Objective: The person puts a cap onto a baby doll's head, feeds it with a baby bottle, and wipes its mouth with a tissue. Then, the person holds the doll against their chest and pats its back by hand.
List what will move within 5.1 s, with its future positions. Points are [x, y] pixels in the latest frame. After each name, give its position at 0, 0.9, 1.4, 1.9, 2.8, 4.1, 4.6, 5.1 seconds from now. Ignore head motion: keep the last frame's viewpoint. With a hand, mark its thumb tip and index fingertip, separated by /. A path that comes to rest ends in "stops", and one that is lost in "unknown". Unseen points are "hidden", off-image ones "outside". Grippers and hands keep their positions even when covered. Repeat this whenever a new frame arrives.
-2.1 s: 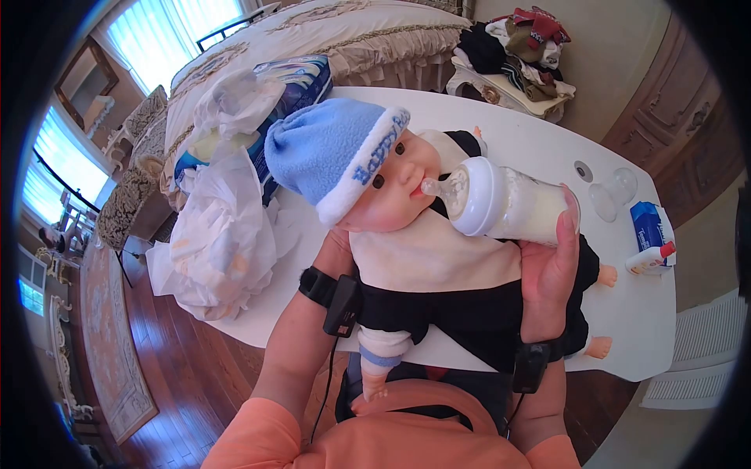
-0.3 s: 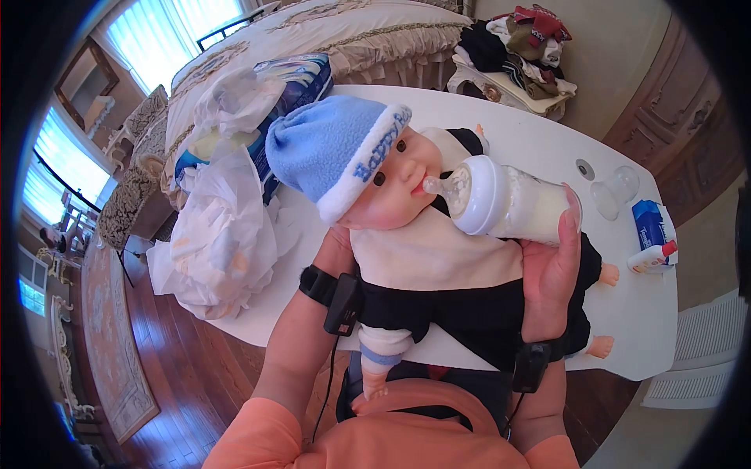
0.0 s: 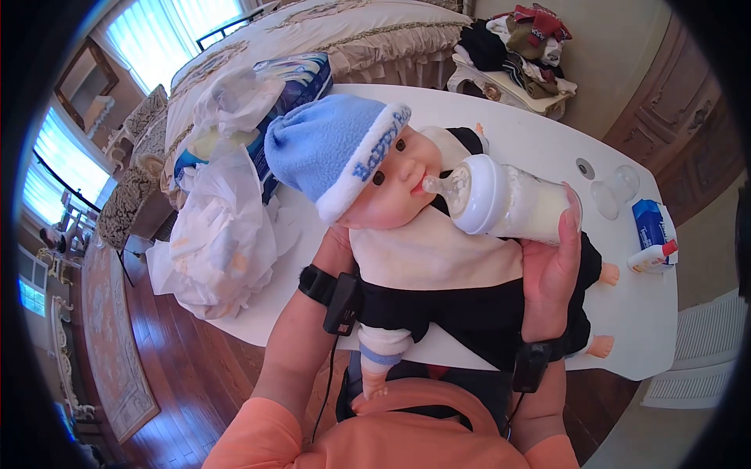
baby doll in blue cap and black-and-cream outfit: [434, 249] [434, 249] [434, 252] [438, 256] [443, 267] hidden hidden [443, 265]
baby bottle with white collar: [508, 202] [511, 199] [509, 202] [507, 201] [517, 210] [524, 215] stops
left hand: [372, 162]/[401, 150] [377, 166]/[396, 146] [381, 171]/[395, 148] [384, 180]/[394, 156] [380, 192]/[410, 175] unknown
right hand: [572, 211]/[563, 182] [580, 215]/[568, 184] [572, 220]/[568, 185] [563, 219]/[562, 185] [586, 230]/[569, 197] [582, 255]/[592, 202] unknown

